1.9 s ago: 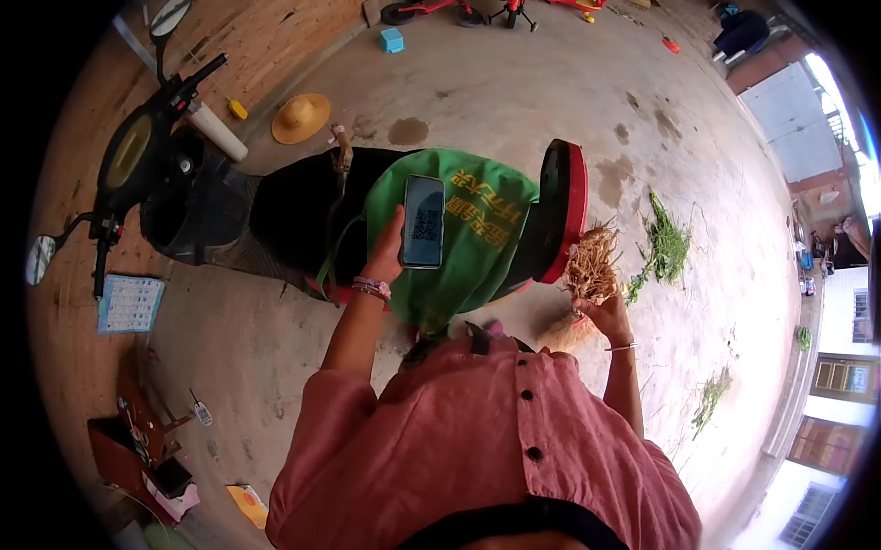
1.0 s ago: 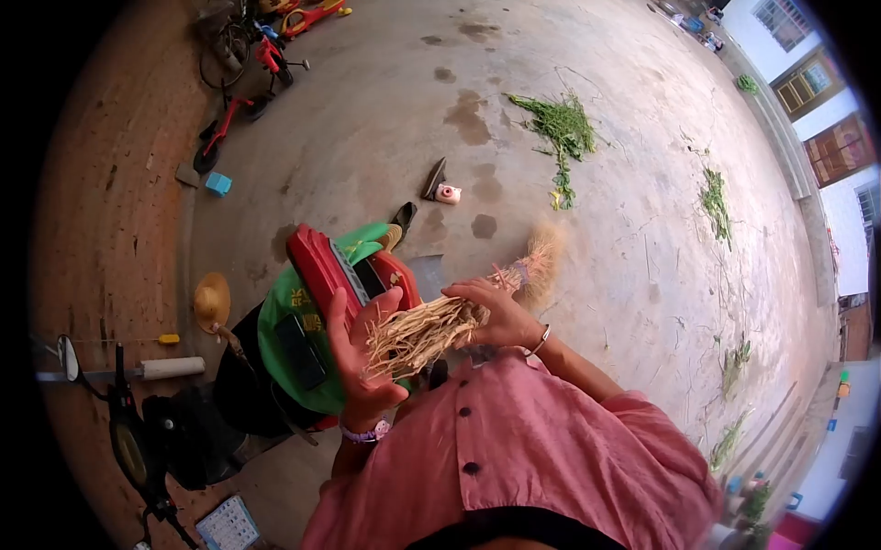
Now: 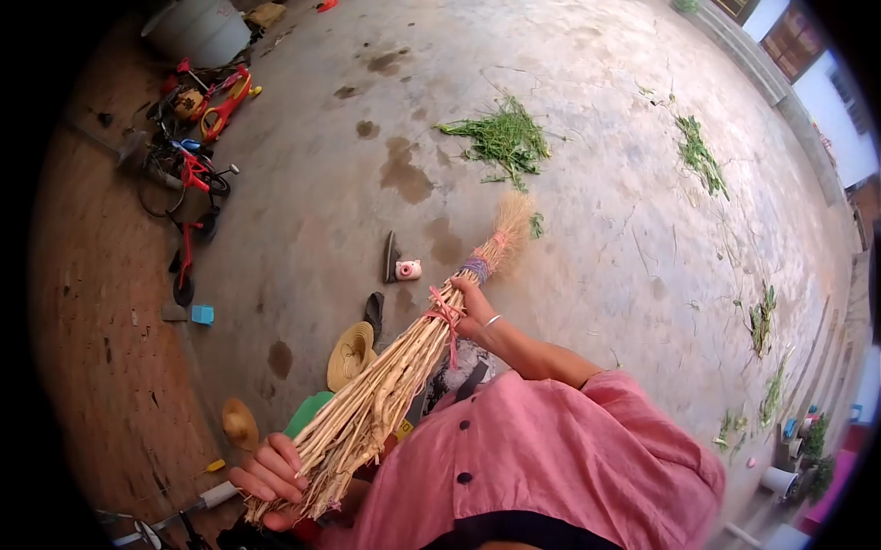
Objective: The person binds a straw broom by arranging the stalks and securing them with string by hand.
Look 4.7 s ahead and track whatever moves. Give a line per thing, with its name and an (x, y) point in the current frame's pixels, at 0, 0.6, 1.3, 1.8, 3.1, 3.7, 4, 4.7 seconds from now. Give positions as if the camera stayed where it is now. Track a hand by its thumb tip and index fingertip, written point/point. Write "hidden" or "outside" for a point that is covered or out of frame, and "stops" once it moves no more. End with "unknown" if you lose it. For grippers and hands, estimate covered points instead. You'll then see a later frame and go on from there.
straw broom: (435, 326) (494, 132) (456, 30) (478, 26) outside outside outside outside
pile of green weeds: (505, 139) (505, 139) (518, 10) (517, 3) outside (588, 147) stops
leafy stalk with yellow flower: (535, 224) (529, 90) (614, 249) stops
left hand: (275, 524)/(266, 489) (376, 57)/(380, 66) outside outside outside outside outside outside
right hand: (452, 279)/(441, 287) (535, 161)/(527, 166) (451, 62)/(447, 68) (504, 55)/(502, 61) (436, 13)/(434, 16) (523, 4)/(520, 6) (559, 9)/(558, 11) (581, 15)/(580, 10)

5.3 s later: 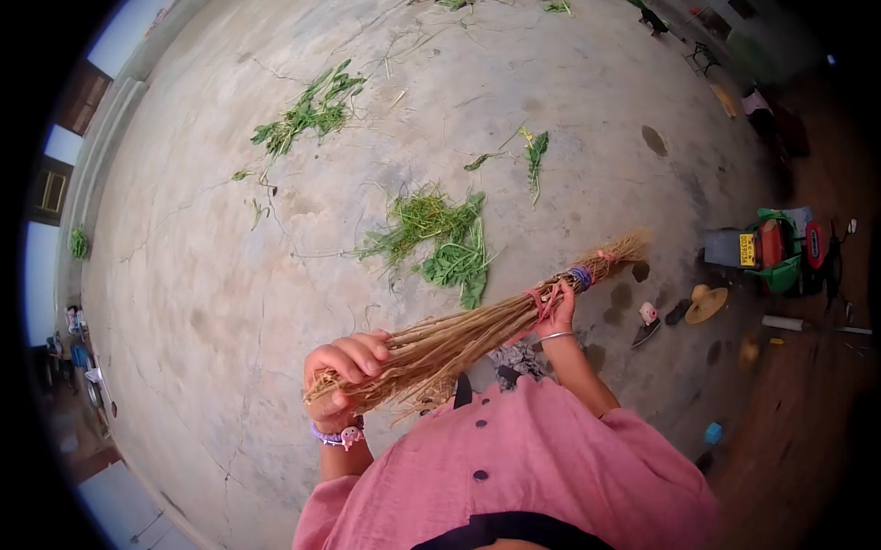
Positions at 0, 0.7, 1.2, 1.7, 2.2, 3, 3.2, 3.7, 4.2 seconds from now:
straw broom: (512, 315) (627, 151) (680, 143) (611, 29) (658, 52) (669, 10) (674, 24) outside outside
leafy stalk with yellow flower: (535, 158) (535, 158) (535, 158) (635, 35) (512, 126) stops
left hand: (343, 406)/(355, 370) (688, 222)/(654, 227) (703, 98)/(683, 88) outside (660, 5)/(651, 3) outside outside outside outside
right hand: (563, 280)/(545, 281) (590, 137)/(579, 145) (666, 167)/(660, 165) (586, 43)/(578, 48) (658, 83)/(652, 83) (659, 30)/(655, 31) (672, 53)/(669, 52) outside outside

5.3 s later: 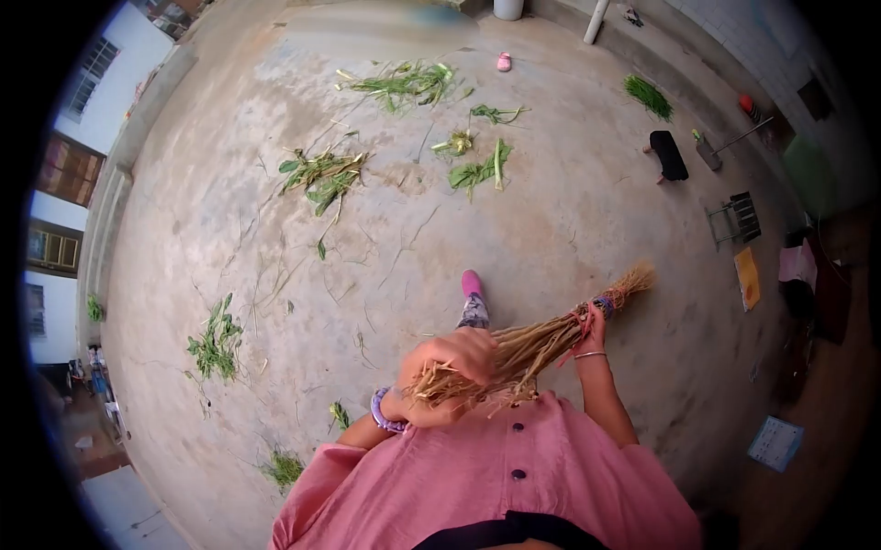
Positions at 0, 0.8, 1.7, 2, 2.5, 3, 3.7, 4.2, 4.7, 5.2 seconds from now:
straw broom: (553, 335) (436, 85) (602, 61) (541, 36) (551, 29) (538, 7) outside outside outside outside
small clump of leafy stalks: (475, 165) (492, 32) (439, 146) stops
pink child's sandal: (504, 62) (504, 62) (504, 62) (504, 62) (504, 62) (504, 62) (504, 62) outside (505, 68) (505, 68)
bunch of grass and pale stems: (403, 84) (403, 84) (403, 84) (403, 84) (403, 84) (403, 84) (403, 84) (403, 84) (403, 84) outside
left hand: (469, 397)/(472, 373) (316, 72)/(308, 81) (602, 10)/(590, 3) (619, 10)/(618, 5) (550, 2)/outside outside outside outside outside outside
right hand: (593, 303)/(586, 308) (433, 107)/(425, 118) (591, 92)/(588, 97) (504, 66)/(500, 76) (543, 44)/(541, 51) (523, 38)/(521, 46) outside/(527, 5) (510, 2)/(509, 7) outside outside

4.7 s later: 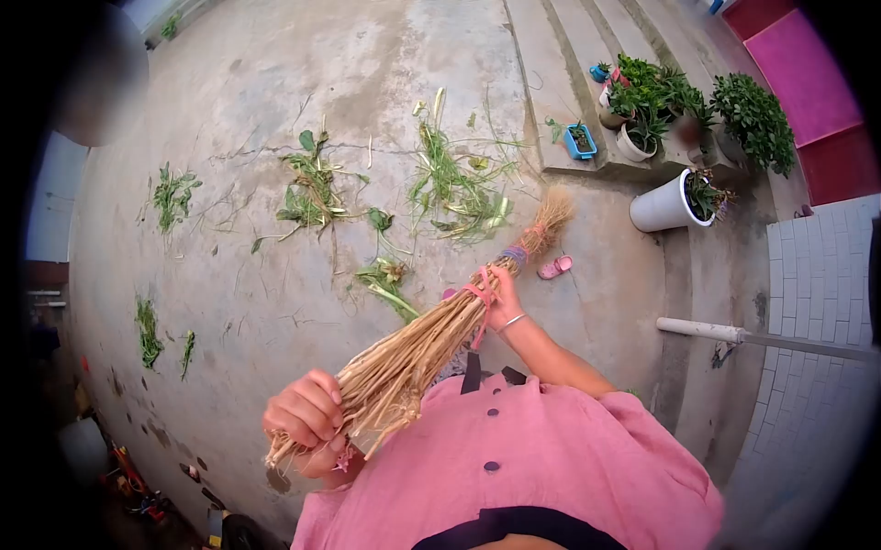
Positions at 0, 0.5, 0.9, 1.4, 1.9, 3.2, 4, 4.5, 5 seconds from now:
straw broom: (458, 313) (395, 198) (460, 187) (517, 145) (558, 91) (556, 6) (569, 4) (540, 32) (544, 27)
bunch of grass and pale stems: (456, 190) (482, 121) (440, 168) (440, 168) (440, 168) (508, 28) (512, 28) (486, 50) (478, 70)
left hand: (341, 436)/(308, 439) (328, 341)/(282, 370) (303, 283)/(262, 295) (539, 117)/(509, 121) (598, 77)/(576, 79) outside outside outside (602, 3)/(606, 11)
right hand: (494, 267)/(478, 275) (395, 183)/(391, 194) (473, 180)/(466, 188) (501, 157)/(496, 163) (531, 105)/(523, 113) (532, 29)/(529, 38) (535, 29)/(530, 37) (501, 62)/(498, 72) (511, 44)/(509, 56)

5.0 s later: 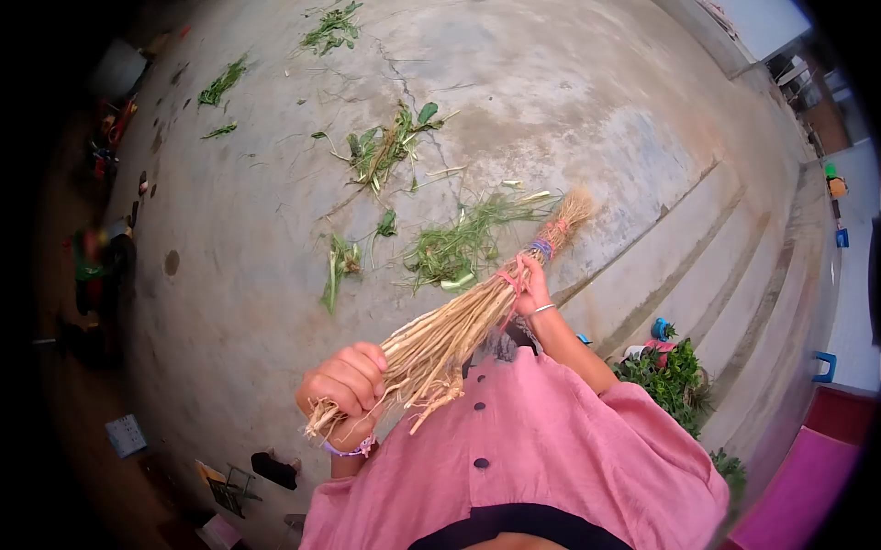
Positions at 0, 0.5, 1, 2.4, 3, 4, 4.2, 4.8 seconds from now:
straw broom: (491, 297) (522, 216) (605, 171) (580, 41) (685, 151) (643, 102) (648, 101) (603, 64)
bunch of grass and pale stems: (461, 243) (491, 197) (463, 231) (463, 231) (560, 159) (506, 56) (501, 57) (497, 61)
heap of broad-leaved greens: (387, 147) (387, 147) (387, 147) (387, 147) (387, 147) (485, 48) stops
left hand: (379, 401)/(352, 409) (567, 283)/(550, 287) (635, 147)/(617, 161) (645, 18)/(648, 30) (799, 157)/(800, 169) (768, 129)/(776, 140) (769, 107)/(777, 122) (715, 75)/(723, 86)
right hand: (525, 254)/(509, 261) (513, 195)/(505, 201) (591, 169)/(579, 175) (537, 53)/(533, 64) (621, 179)/(625, 186) (584, 121)/(587, 129) (603, 134)/(607, 140) (540, 85)/(545, 94)

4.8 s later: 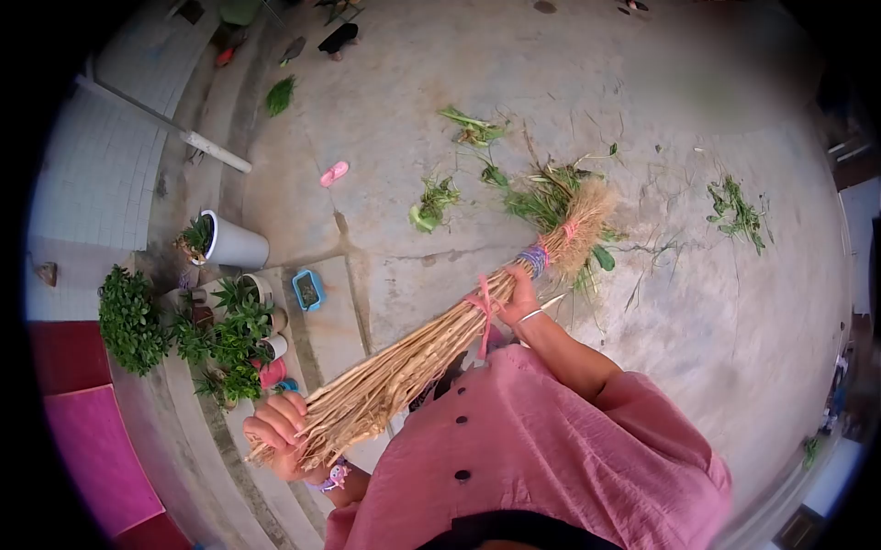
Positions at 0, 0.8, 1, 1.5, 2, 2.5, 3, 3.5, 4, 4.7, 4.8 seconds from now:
straw broom: (468, 315) (387, 179) (377, 128) (346, 86) (464, 48) (412, 29) (493, 24) (412, 0) outside outside outside
small clump of leafy stalks: (474, 129) (474, 129) (474, 129) (474, 129) (474, 129) (474, 129) (552, 22) (550, 10) outside (569, 0) (582, 2)
heap of broad-leaved greens: (564, 203) (506, 149) (489, 124) (573, 198) stops
left hand: (296, 440)/(280, 442) (234, 210)/(223, 213) (235, 177)/(224, 181) (208, 97)/(213, 104) (342, 44)/(330, 47) outside outside outside outside outside outside
right hand: (507, 266)/(495, 272) (452, 169)/(445, 175) (449, 121)/(443, 127) (365, 102)/(359, 110) (503, 64)/(500, 70) (413, 57)/(405, 62) (521, 45)/(515, 49) (410, 26)/(404, 32) outside outside outside

